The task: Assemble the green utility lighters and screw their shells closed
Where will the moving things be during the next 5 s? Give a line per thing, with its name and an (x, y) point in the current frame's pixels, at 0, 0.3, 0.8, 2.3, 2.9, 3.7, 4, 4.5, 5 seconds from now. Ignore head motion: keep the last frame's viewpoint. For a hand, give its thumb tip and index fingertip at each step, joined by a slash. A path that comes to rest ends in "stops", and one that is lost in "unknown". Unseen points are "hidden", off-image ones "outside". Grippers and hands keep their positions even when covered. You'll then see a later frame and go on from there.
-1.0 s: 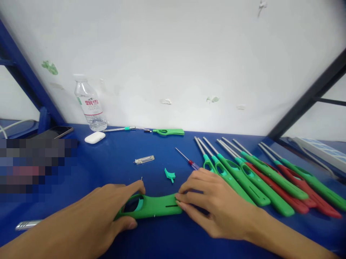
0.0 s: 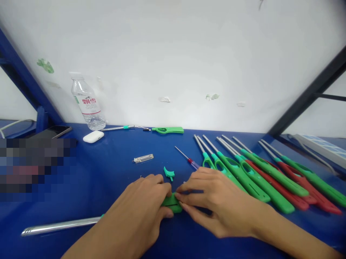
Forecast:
green utility lighter: (169, 202) (172, 203) (172, 201) (173, 200) (177, 217) (177, 211) stops
red and purple screwdriver: (189, 160) (189, 160) (189, 160) (182, 184) (201, 163) (205, 180) (201, 182) (200, 186) (199, 189)
left hand: (163, 207)/(166, 207) (159, 204)/(166, 206) (159, 205)/(167, 202) (163, 203)/(171, 203) (161, 222)/(177, 203) (166, 214)/(173, 213) (167, 215)/(173, 216) stops
right hand: (181, 204)/(177, 208) (183, 205)/(180, 208) (189, 175)/(183, 175) (191, 190)/(196, 192) (212, 149)/(210, 151) (211, 169)/(193, 163) (207, 172)/(189, 165) (205, 182)/(183, 165) (202, 189)/(180, 173)

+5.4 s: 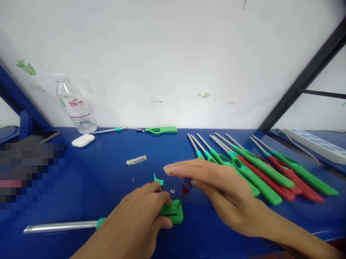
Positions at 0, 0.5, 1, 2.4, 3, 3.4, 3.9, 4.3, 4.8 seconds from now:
right hand: (192, 183)/(166, 176) (186, 196)/(170, 183) (183, 200)/(170, 178) (186, 184)/(168, 178) (181, 201)/(171, 182) (186, 191)/(175, 187) (186, 196)/(166, 178) (188, 189)/(167, 172) (184, 189)/(173, 186)

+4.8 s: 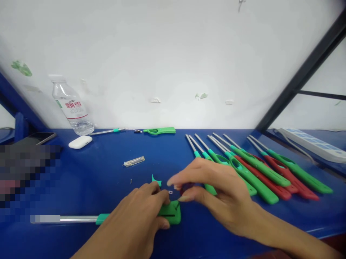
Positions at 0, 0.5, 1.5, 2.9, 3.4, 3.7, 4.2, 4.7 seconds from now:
green utility lighter: (169, 212) (168, 212) (184, 166) (182, 172) (187, 174) (193, 172) (231, 155) (230, 160)
red and purple screwdriver: (183, 190) (168, 158) (176, 162) stops
left hand: (157, 216)/(169, 212) (154, 218)/(169, 207) (170, 206)/(197, 212) unknown
right hand: (180, 190)/(169, 187) (181, 168)/(172, 174) (186, 149)/(183, 171) (183, 149)/(187, 169) (181, 157)/(176, 167) (187, 144)/(185, 161) (213, 133)/(216, 132) (218, 147)/(217, 146)

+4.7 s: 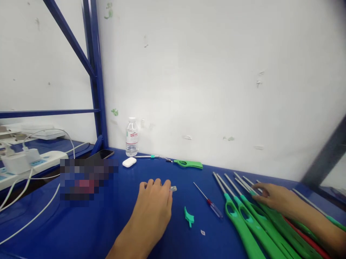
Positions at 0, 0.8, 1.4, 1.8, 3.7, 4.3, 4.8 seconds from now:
green utility lighter: (273, 214) hidden hidden hidden (279, 221) stops
green lighter shell half: (189, 163) (185, 161) (194, 168) (188, 176) (194, 175) stops
green lighter shell half: (189, 166) (186, 164) (192, 163) (187, 164) hidden (209, 258) (209, 258)
metal nozzle tube with wires: (149, 156) (149, 156) (149, 156) (149, 156) hidden (164, 151) (165, 153)
right hand: (255, 194)/(252, 192) (188, 167)/(186, 161) (199, 173)/(196, 166) (190, 176)/(188, 170) outside/(189, 256) (210, 206)/(214, 219) (202, 229)/(211, 240)

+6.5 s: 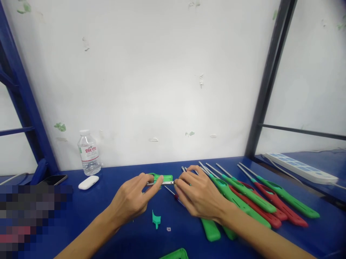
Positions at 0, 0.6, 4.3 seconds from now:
green lighter shell half: (175, 255) (175, 255) outside
metal nozzle tube with wires: (158, 183) (160, 188) outside
left hand: (161, 191)/(161, 181) (162, 194)/(163, 184) outside/(141, 243)
right hand: (177, 185)/(176, 191) (171, 192)/(176, 193) outside

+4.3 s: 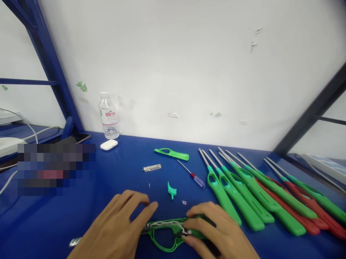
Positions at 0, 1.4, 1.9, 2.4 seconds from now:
metal nozzle tube with wires: (143, 229) (98, 237) (143, 223) (102, 237)
teal plastic trigger: (172, 191) (167, 231) (170, 232) (173, 232)
left hand: (129, 221)/(158, 207) (160, 223)/(168, 233) unknown
right hand: (185, 233)/(182, 229) (188, 233)/(184, 233) (188, 231)/(184, 234) (190, 234)/(188, 236)

